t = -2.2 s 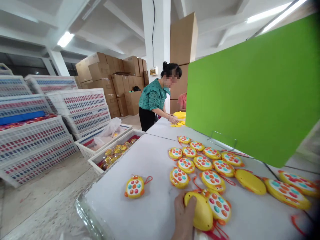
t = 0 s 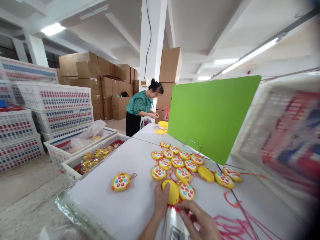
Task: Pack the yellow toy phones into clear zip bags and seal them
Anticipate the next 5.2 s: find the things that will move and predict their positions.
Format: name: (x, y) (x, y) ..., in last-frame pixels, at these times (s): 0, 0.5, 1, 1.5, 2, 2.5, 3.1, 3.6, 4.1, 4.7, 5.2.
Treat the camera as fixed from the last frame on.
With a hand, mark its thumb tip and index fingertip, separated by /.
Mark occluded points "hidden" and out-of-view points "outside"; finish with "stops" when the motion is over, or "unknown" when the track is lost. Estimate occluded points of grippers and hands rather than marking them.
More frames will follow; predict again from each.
yellow duck toy phone with orange strap: (170, 192) (170, 190) (174, 185) stops
yellow duck toy phone with orange strap: (186, 191) (184, 189) (178, 177) (174, 172) (173, 171) stops
left hand: (169, 182)/(169, 183) (168, 180)/(169, 180) (169, 176)/(166, 175) (168, 175)/(164, 176) (170, 176)/(169, 177) (172, 176)/(170, 178) (172, 175)/(170, 177) (173, 175)/(172, 178) stops
right hand: (181, 213)/(179, 210) (188, 183)/(186, 182) (182, 175)/(180, 174) (178, 169)/(177, 168) (178, 167)/(177, 167) stops

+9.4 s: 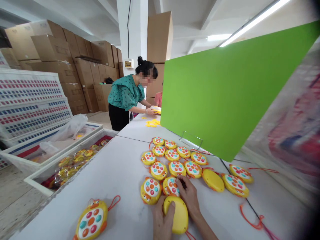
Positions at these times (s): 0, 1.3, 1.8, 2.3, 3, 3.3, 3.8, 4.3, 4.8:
yellow duck toy phone with orange strap: (175, 214) (175, 214) (176, 213) (174, 211) (172, 208) (178, 210) (212, 238) outside outside
left hand: (173, 200)/(171, 197) (172, 200)/(170, 197) (172, 199)/(173, 198) (167, 196)/(171, 196) (157, 194)/(161, 193) (164, 194)/(169, 193) outside outside outside
right hand: (177, 179)/(177, 178) (177, 180)/(176, 178) (178, 179)/(177, 178) (178, 180)/(179, 179) (187, 202)/(184, 195) (181, 213)/(183, 203) outside/(218, 234) outside outside

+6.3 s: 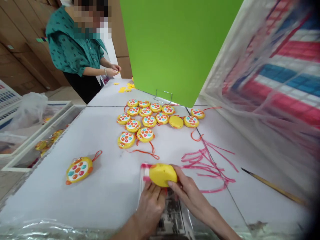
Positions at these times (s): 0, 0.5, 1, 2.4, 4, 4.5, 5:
yellow duck toy phone with orange strap: (163, 175) (162, 184) (162, 185) (170, 212) (162, 197) (20, 148) hidden
clear bag with pink sealing strip: (164, 207) (163, 200) (162, 208) (168, 210) (160, 192) (21, 146) hidden
left hand: (164, 191)/(166, 191) (156, 190)/(156, 192) (149, 175)/(150, 183) (153, 183)/(155, 187) (146, 193)/(145, 192) (42, 148)/(38, 139) (137, 146)/(136, 135)
right hand: (170, 180)/(166, 166) (168, 184)/(163, 175) (169, 184)/(163, 175) (219, 168)/(218, 170) unknown

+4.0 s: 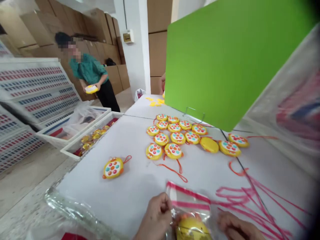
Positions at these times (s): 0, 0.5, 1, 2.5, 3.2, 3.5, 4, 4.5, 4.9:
yellow duck toy phone with orange strap: (193, 230) (89, 139) hidden hidden hidden hidden hidden hidden hidden
yellow duck toy phone with orange strap: (174, 151) (174, 151) (174, 151) (196, 185) (193, 198) (189, 194) (190, 192) (187, 191) (187, 191)
clear bag with pink sealing strip: (190, 222) (91, 138) hidden hidden hidden hidden hidden hidden hidden
craft knife with wooden handle: outside outside outside outside outside outside (254, 217) (241, 217) (245, 223)
left hand: (173, 217)/(172, 215) (100, 142)/(98, 135) (165, 161)/(165, 148) (187, 217)/(193, 222) (191, 202)/(190, 191) (189, 198)/(185, 184) (191, 200)/(189, 183) (189, 198)/(187, 182) (188, 200)/(186, 182)

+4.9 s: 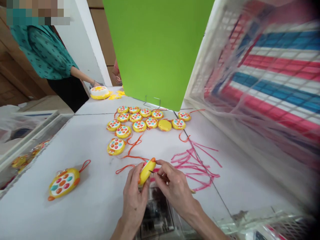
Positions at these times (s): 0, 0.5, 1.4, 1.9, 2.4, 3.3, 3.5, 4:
yellow duck toy phone with orange strap: (146, 171) (147, 174) (144, 154) (156, 168) (166, 193) (155, 190) (160, 218) (157, 226)
clear bag with pink sealing strip: (156, 210) (156, 210) (156, 210) (156, 210) (154, 213) (151, 216) (154, 216) (152, 221)
craft knife with wooden handle: (167, 179) (182, 172) (247, 190) stops
left hand: (146, 178)/(143, 164) (147, 179)/(143, 166) (135, 180)/(134, 181) (152, 194)/(156, 196) (152, 195)/(157, 194) (137, 192)/(139, 195) (143, 183)/(144, 190) (140, 191)/(145, 189)
right hand: (158, 172)/(154, 165) (175, 165)/(173, 164) (148, 155)/(149, 148) (160, 167)/(161, 161) (172, 188)/(165, 179) (163, 189)/(157, 173) (159, 196)/(161, 205) (145, 191)/(142, 193)

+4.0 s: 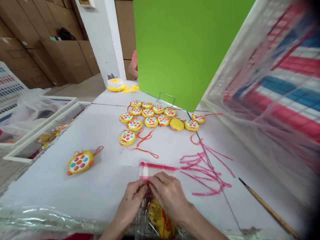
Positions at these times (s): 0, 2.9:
left hand: (148, 183)/(152, 183) (137, 176)/(138, 170)
right hand: (153, 184)/(149, 185) (130, 146)/(119, 138)

